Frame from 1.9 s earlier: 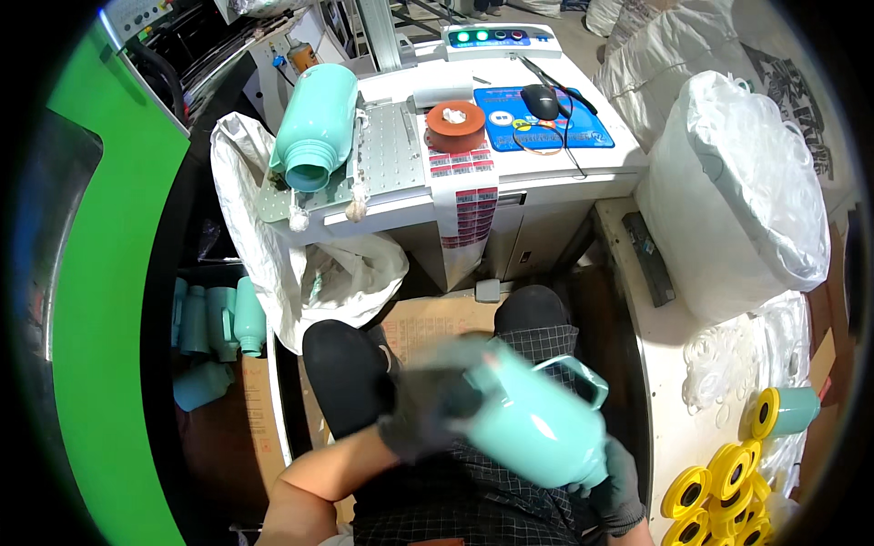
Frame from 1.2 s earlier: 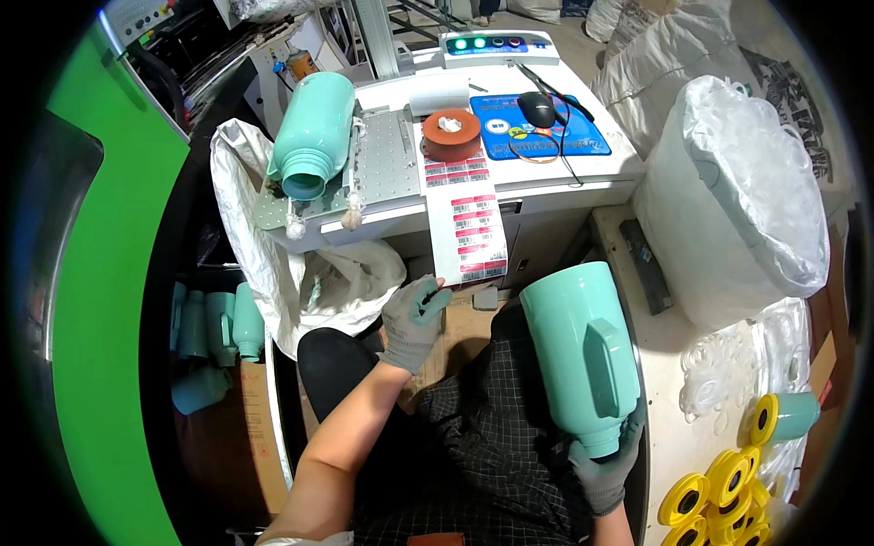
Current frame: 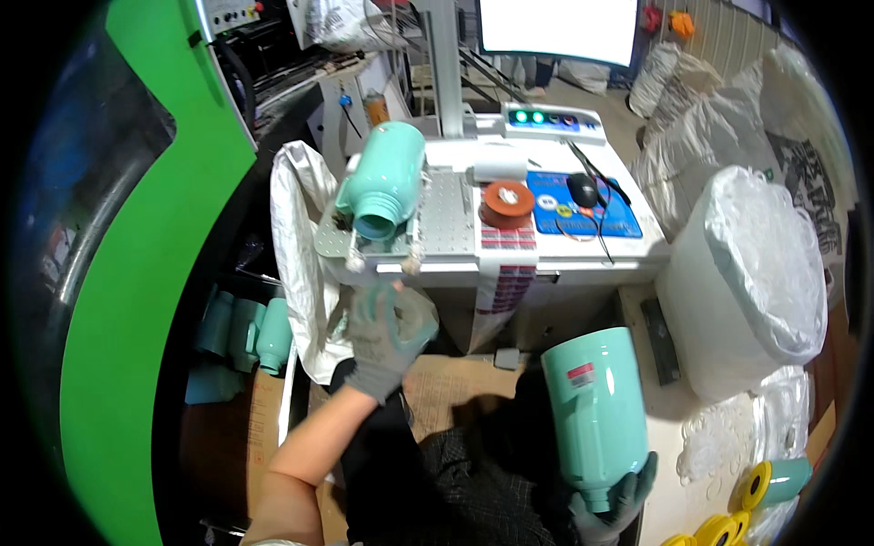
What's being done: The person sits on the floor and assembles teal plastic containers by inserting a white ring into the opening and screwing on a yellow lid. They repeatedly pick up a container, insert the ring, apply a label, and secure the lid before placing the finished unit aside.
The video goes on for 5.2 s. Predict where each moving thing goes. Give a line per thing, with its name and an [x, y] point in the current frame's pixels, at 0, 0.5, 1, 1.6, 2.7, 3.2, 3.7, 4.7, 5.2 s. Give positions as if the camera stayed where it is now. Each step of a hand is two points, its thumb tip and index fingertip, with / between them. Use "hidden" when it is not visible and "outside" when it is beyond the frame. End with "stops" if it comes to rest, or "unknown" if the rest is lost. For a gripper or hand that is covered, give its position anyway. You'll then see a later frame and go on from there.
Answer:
teal plastic container: [597, 414] [507, 229] [379, 180] stops
teal plastic container: [386, 177] [335, 327] [396, 451] [442, 465] [465, 429] [475, 440] [489, 446] [519, 468] [477, 461]
yellow screw lid: hidden hidden hidden hidden [571, 438] [552, 443] [573, 446] [574, 499] [546, 501]
red barcode sticker: [580, 375] [460, 186] hidden hidden hidden hidden hidden hidden hidden
left hand: [429, 324]/[406, 289] [374, 400]/[346, 364] [430, 450]/[419, 399] [399, 435]/[405, 391] [367, 405]/[384, 400] [388, 416]/[405, 413] [398, 418]/[425, 416] [405, 406]/[417, 405] [399, 393]/[415, 396]
right hand: [581, 492]/[633, 466] [525, 326]/[534, 269] [380, 226]/[354, 205] [513, 423]/[531, 402] [574, 449]/[597, 426] [536, 475]/[570, 433] [546, 489]/[584, 447] [671, 440]/[641, 369] [703, 456]/[671, 401]

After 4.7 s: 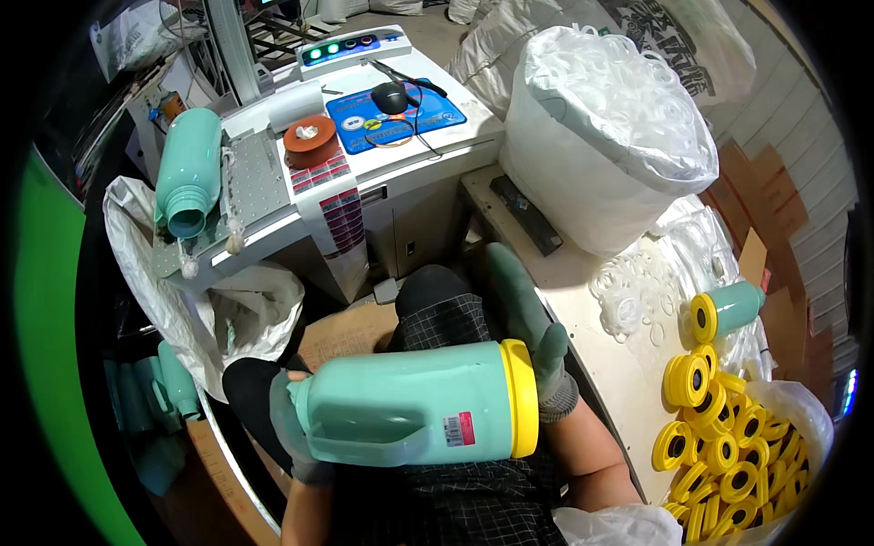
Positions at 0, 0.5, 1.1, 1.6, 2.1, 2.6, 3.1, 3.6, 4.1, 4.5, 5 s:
teal plastic container: [403, 407] [382, 409] [643, 344] [668, 286] [682, 241] [691, 205] stops
teal plastic container: [178, 379] [178, 379] [178, 379] [178, 379] [176, 373] [142, 383] [346, 457] [370, 441] [301, 443] [469, 367] [462, 382]
yellow screw lid: [519, 397] [486, 414] hidden hidden hidden [670, 213] stops
left hand: [294, 383]/[305, 377] [282, 373]/[297, 369] [452, 386]/[447, 341] [235, 418]/[224, 423] [204, 396]/[199, 399] [244, 432]/[218, 429] [456, 434]/[461, 359] [464, 452]/[473, 374] [415, 478]/[420, 419] [394, 449]/[404, 387] [407, 423]/[415, 367]
right hand: [573, 312]/[507, 247] [627, 314]/[561, 269] [618, 331]/[608, 320] [629, 259]/[623, 239] [430, 289]/[421, 285] [327, 387]/[308, 328] [455, 415]/[437, 402] [474, 436]/[476, 425] [289, 298]/[298, 246] [551, 350]/[546, 352] [618, 318]/[623, 319]

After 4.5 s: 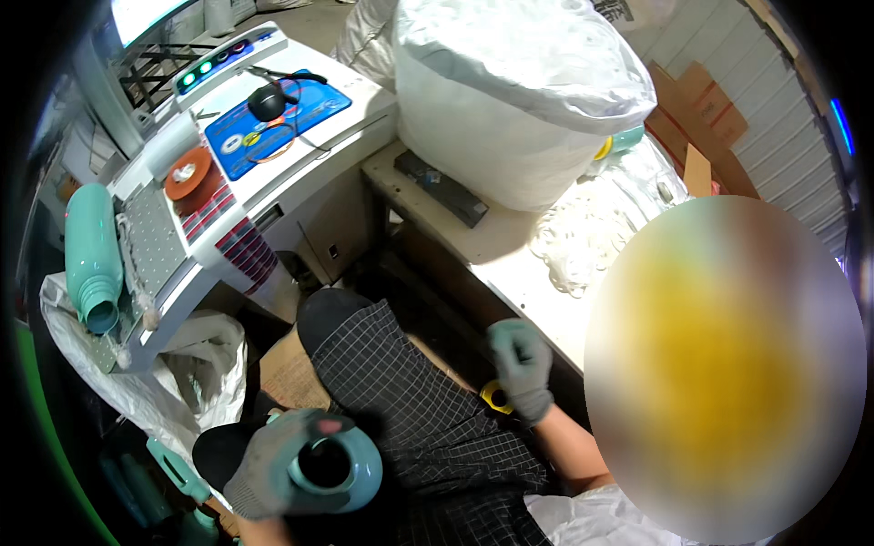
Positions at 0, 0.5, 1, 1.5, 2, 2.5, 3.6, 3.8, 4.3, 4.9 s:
teal plastic container: [332, 464] [349, 450] [320, 454] [287, 463] [294, 478] [315, 475] [411, 313] [400, 320] [396, 340] [382, 350]
strip of red barcode labels: [235, 248] [235, 248] [235, 248] [235, 248] [235, 248] [235, 248] [259, 246] [247, 265] [241, 278] [227, 251]
white plastic ring: hidden [576, 287] [343, 375] [325, 436] hidden hidden hidden hidden hidden hidden
left hand: [350, 492]/[337, 431] [360, 457]/[346, 401] [381, 451]/[345, 398] [351, 467]/[325, 443] [313, 442]/[296, 415] [307, 437]/[304, 431] [281, 303]/[261, 297] [277, 344]/[252, 327] [285, 363]/[276, 357] [321, 358]/[285, 363]
right hand: [498, 336]/[493, 339] [571, 277]/[576, 277] [370, 420]/[366, 404] [357, 485]/[335, 452] [342, 479]/[333, 461] [352, 483]/[348, 465] [479, 386]/[518, 310] [468, 397]/[507, 317] [453, 418]/[492, 343] [449, 420]/[470, 370]

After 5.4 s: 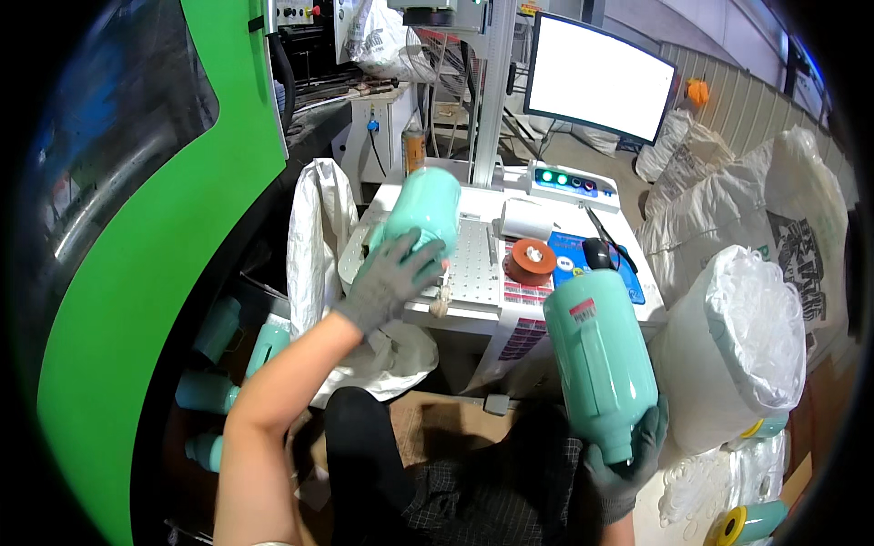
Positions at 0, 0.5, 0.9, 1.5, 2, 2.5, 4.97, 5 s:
teal plastic container: [422, 218] [441, 489] [459, 498] [458, 475] [502, 475] [509, 472] [765, 472] [765, 472]
teal plastic container: [601, 362] [415, 211] [446, 217] [427, 217] stops
teal plastic container: [205, 452] [205, 452] [205, 452] [205, 452] [205, 452] [205, 452] [488, 515] [485, 515]
yellow screw lid: hidden hidden hidden outside [662, 485] [623, 471] [742, 469] [742, 469]
red barcode sticker: hidden hidden hidden [432, 512] [488, 478] [525, 463] hidden hidden
left hand: [416, 280]/[443, 264] [468, 497]/[457, 446] [471, 504]/[473, 454] [388, 408]/[386, 379] [395, 413]/[415, 411] [406, 440]/[420, 438] outside/[542, 501] outside/[547, 501]
right hand: [593, 446]/[657, 405] [412, 265]/[401, 228] [410, 257]/[408, 227] outside [641, 496]/[654, 479] [578, 515]/[603, 472] outside/[555, 527] outside/[557, 536]

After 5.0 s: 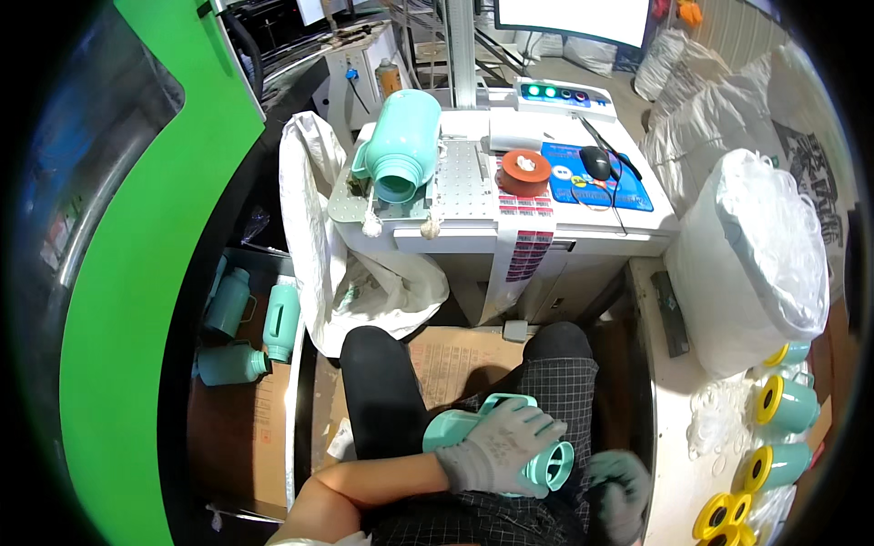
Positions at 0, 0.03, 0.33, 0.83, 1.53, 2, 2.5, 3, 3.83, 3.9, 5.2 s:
teal plastic container: [492, 445] [490, 446] [485, 446] [453, 445] [500, 429] [520, 431] [500, 436] [500, 426] [483, 424] [482, 425] [506, 454]
white plastic ring: hidden hidden hidden hidden [716, 412] [676, 372] [488, 406] [487, 404] hidden hidden hidden
left hand: [536, 492]/[560, 428] [543, 492]/[566, 429] [550, 500]/[582, 445] [495, 494]/[517, 437] [480, 448]/[501, 390] [504, 440]/[522, 357] [483, 434]/[477, 411] [482, 443]/[478, 416] [480, 409]/[483, 393] [484, 397]/[486, 385] [556, 473]/[570, 438]
right hand: [569, 487]/[576, 457] [577, 491]/[578, 467] [559, 494]/[563, 481] [577, 389]/[594, 363] [717, 402]/[721, 407] [662, 388]/[662, 383] [478, 444]/[494, 418] [485, 431]/[503, 413] [473, 447]/[492, 428] [474, 446]/[493, 430] [576, 484]/[572, 467]

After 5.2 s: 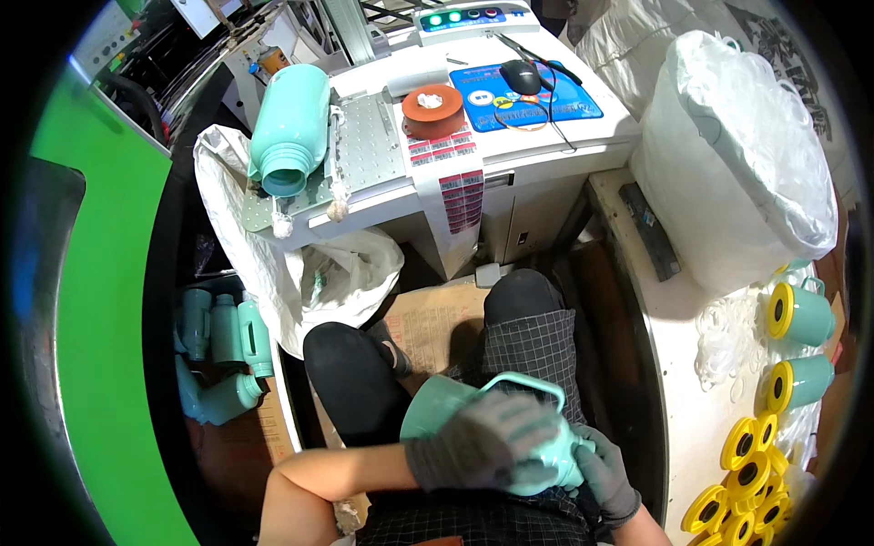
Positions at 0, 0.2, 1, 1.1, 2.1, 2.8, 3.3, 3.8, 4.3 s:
teal plastic container: [289, 128] [289, 128] [289, 128] [289, 128] [289, 128] [289, 128] [289, 128] [280, 127] [396, 432]
teal plastic container: [489, 434] [575, 356] [581, 332] [583, 333] [580, 330] [573, 343] [556, 347] [541, 251] [295, 127]
red barcode sticker: hidden hidden hidden hidden hidden [534, 309] [517, 315] [495, 192] hidden
left hand: [542, 457]/[551, 417] [464, 239]/[455, 215] [444, 181]/[435, 174] [444, 181]/[435, 174] [440, 179]/[431, 170] [517, 307]/[519, 299] [513, 321]/[494, 315] [294, 198]/[295, 160] [429, 427]/[379, 366]
right hand: [577, 451]/[572, 427] [629, 429]/[641, 387] [582, 425]/[645, 374] [582, 426]/[645, 376] [581, 425]/[643, 374] [559, 434]/[626, 396] [550, 439]/[607, 405] [558, 371]/[628, 308] [327, 189]/[284, 155]

